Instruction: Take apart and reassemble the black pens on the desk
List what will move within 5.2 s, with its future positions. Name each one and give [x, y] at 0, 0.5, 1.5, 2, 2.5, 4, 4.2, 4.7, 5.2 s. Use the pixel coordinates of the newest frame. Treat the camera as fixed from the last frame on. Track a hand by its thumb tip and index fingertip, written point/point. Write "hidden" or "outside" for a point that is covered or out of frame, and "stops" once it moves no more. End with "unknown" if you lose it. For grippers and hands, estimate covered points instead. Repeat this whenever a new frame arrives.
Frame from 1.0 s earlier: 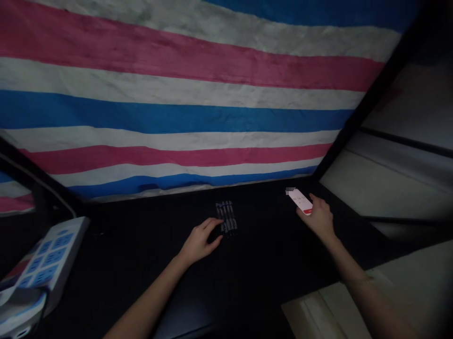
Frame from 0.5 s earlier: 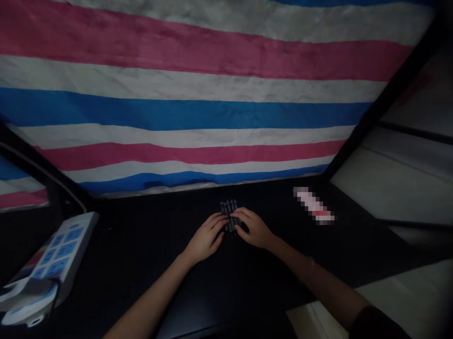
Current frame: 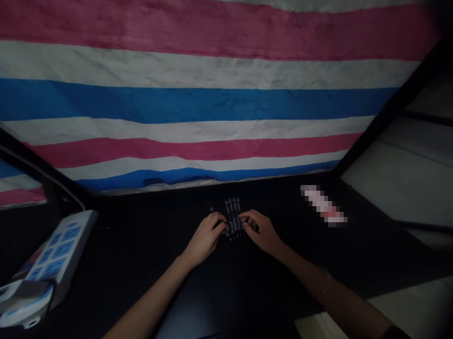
black pen: [219, 222] [224, 227] [226, 239] [227, 244] [226, 243] [226, 242] [226, 242] [225, 242] [225, 239]
left hand: [222, 229]/[230, 231] [231, 245]/[242, 242] [226, 222]/[228, 223] [226, 224]/[229, 223] [226, 224]/[228, 222] [225, 227]/[224, 228] [226, 229]/[225, 230] [223, 225]/[222, 227] [223, 224]/[222, 227]
right hand: [245, 223]/[240, 220] [232, 244]/[229, 259] [231, 254]/[226, 268] [230, 256]/[228, 266] [232, 256]/[225, 262] [233, 276]/[231, 269] [231, 269]/[233, 268] [232, 253]/[232, 267] [230, 257]/[232, 260]

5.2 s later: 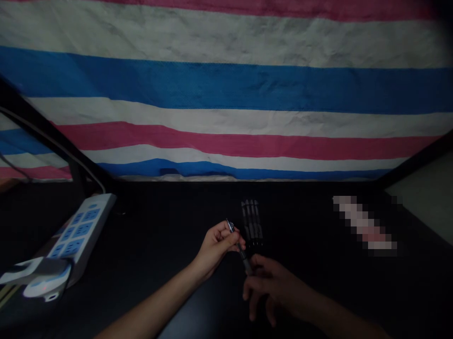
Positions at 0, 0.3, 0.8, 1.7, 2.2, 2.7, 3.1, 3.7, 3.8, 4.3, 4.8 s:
black pen: [241, 250] [240, 248] [240, 245] [235, 248] [231, 242] [235, 229] [234, 229] [237, 225] stops
black pen: [246, 222] [246, 222] [246, 222] [246, 222] [246, 222] [246, 222] [246, 222] [271, 236] [273, 235] [236, 245] [235, 258]
left hand: [240, 233]/[238, 235] [240, 233]/[238, 235] [239, 231]/[242, 227] [237, 230]/[231, 217] [233, 223]/[227, 213] [240, 210]/[238, 201] [235, 225]/[238, 216] [233, 234]/[239, 225] [232, 234]/[238, 226] [227, 224]/[233, 234] [230, 235]/[236, 248]
right hand: [246, 274]/[246, 274] [247, 270]/[247, 275] [246, 272]/[249, 274] [252, 264]/[247, 265] [253, 267]/[247, 269] [256, 253]/[243, 249] [252, 249]/[244, 249] [281, 240]/[280, 238] [288, 238]/[290, 236] [248, 272]/[253, 259] [242, 290]/[241, 299]

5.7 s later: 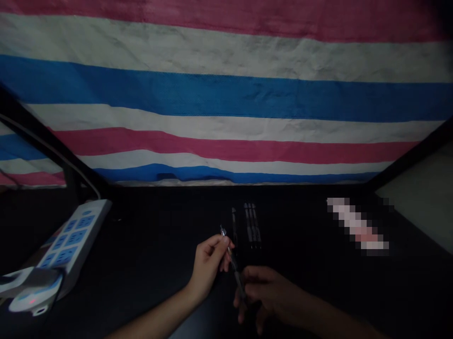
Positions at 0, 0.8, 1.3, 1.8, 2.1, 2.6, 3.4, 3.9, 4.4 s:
black pen: [234, 262] [234, 259] [221, 247] [224, 247] [234, 260] stops
left hand: [229, 237]/[234, 248] [228, 235]/[233, 247] [213, 224]/[219, 234] [220, 231]/[227, 241] [228, 239]/[233, 249] [224, 236]/[230, 246] [225, 240]/[231, 249] [224, 240]/[232, 249] [224, 245]/[232, 251]
right hand: [243, 288]/[238, 289] [244, 290]/[237, 290] [248, 320]/[247, 304] [246, 310]/[247, 296] [243, 294]/[251, 286] [241, 282]/[244, 286] [243, 279]/[241, 301] [248, 272]/[246, 304] [242, 283]/[246, 293]

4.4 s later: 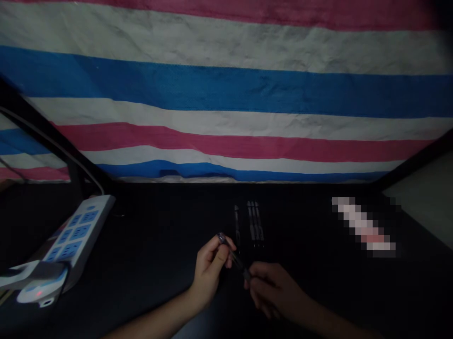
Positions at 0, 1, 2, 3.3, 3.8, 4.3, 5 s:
black pen: [235, 257] [240, 255] [239, 248] [235, 248] [232, 245] [227, 237] [233, 227]
left hand: [228, 242]/[235, 249] [233, 243]/[238, 252] [234, 238]/[237, 243] [233, 229]/[228, 217] [231, 227]/[228, 216] [226, 221]/[223, 207] [241, 259]/[247, 235]
right hand: [245, 281]/[249, 291] [253, 274]/[259, 301] [253, 260]/[252, 286] [254, 252]/[247, 268] [256, 250]/[248, 269] [257, 248]/[249, 269] [262, 254]/[247, 245]

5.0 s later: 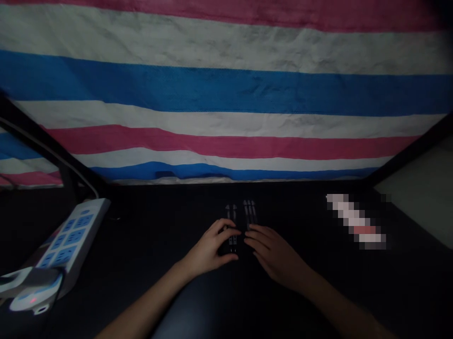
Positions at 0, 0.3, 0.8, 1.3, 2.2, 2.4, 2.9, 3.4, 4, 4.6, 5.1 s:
black pen: [247, 220] [247, 220] [249, 232] [258, 235] [236, 256] [236, 254] [236, 253] [239, 255] [235, 251] stops
left hand: [238, 257]/[243, 234] [241, 253]/[246, 238] [241, 253]/[247, 235] [232, 235]/[235, 244] [231, 233]/[238, 245] [231, 231]/[238, 244] [230, 230]/[237, 242] [234, 234]/[239, 247] [231, 229]/[236, 241] stops
right hand: [258, 252]/[244, 244] [253, 250]/[244, 246] [254, 259]/[243, 261] [285, 252]/[288, 248] [244, 286]/[243, 299] [245, 286]/[245, 297] [245, 282]/[245, 293] [241, 287]/[248, 307] [244, 275]/[241, 279] [244, 277]/[240, 282] [245, 280]/[239, 281]

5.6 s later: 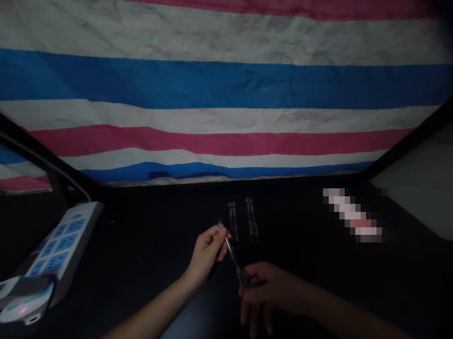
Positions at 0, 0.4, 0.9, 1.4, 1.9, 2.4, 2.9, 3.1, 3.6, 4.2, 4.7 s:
black pen: [232, 253] [225, 247] [228, 250] [234, 256] [232, 255] [231, 253] [232, 254] [232, 254] [233, 255] [232, 254] [235, 252]
left hand: [226, 227]/[231, 239] [213, 217]/[220, 228] [219, 222]/[225, 234] [229, 233]/[232, 243] [225, 229]/[229, 240] [226, 237]/[229, 247] [225, 238]/[230, 246] [225, 238]/[230, 246] [226, 238]/[231, 247] [226, 239]/[231, 247] [227, 237]/[234, 244]
right hand: [243, 296]/[240, 294] [247, 318]/[247, 302] [247, 316]/[246, 302] [244, 298]/[246, 286] [245, 266]/[242, 278] [242, 267]/[249, 277] [246, 260]/[245, 282] [243, 267]/[248, 275] [247, 257]/[249, 278] [243, 269]/[246, 280] [247, 263]/[250, 296]

